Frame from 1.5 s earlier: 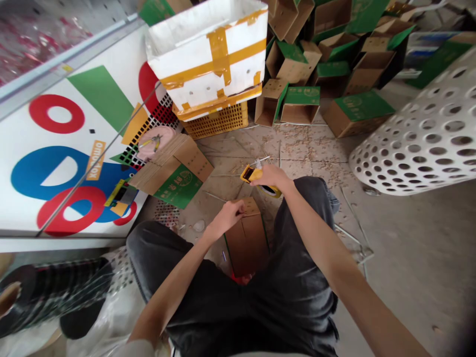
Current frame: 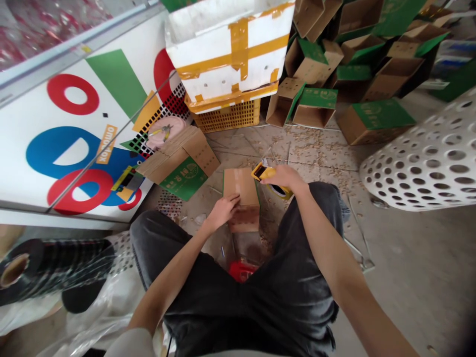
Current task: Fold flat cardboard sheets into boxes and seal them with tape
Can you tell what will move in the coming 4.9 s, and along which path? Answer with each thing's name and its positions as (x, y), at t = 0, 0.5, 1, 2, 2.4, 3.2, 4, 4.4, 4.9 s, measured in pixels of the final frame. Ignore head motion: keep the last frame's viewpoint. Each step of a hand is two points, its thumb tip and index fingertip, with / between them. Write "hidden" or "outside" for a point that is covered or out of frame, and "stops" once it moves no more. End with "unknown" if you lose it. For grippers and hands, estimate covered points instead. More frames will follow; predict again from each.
yellow tape dispenser: (271, 178) (270, 178) (258, 172) (254, 174) (253, 175) (254, 178) (252, 177) (253, 175) (255, 171)
left hand: (238, 209)/(243, 200) (234, 194)/(238, 187) (233, 192)/(236, 184) (232, 191)/(235, 183) (234, 189)/(234, 184) (232, 193)/(238, 196) (234, 192)/(237, 197) (230, 192)/(236, 194) (232, 190)/(236, 188)
right hand: (261, 182)/(273, 176) (260, 182)/(273, 177) (251, 169)/(262, 170) (247, 170)/(261, 172) (246, 172)/(261, 172) (246, 177)/(260, 178) (244, 177)/(259, 176) (246, 174)/(260, 175) (247, 169)/(261, 170)

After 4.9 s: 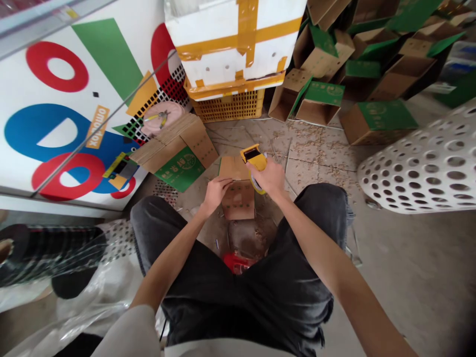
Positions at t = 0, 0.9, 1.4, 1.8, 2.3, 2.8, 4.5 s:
left hand: (231, 183)/(235, 182) (232, 182)/(235, 178) (237, 194)/(235, 171) (232, 180)/(236, 174) (237, 187)/(238, 174) (235, 187)/(238, 174) (237, 190)/(235, 187)

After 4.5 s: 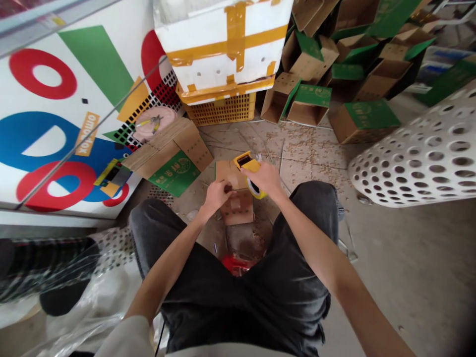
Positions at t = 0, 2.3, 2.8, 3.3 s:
yellow tape dispenser: (250, 172) hidden (169, 167) (172, 167)
brown and green cardboard box: (235, 192) hidden (242, 232) (243, 230)

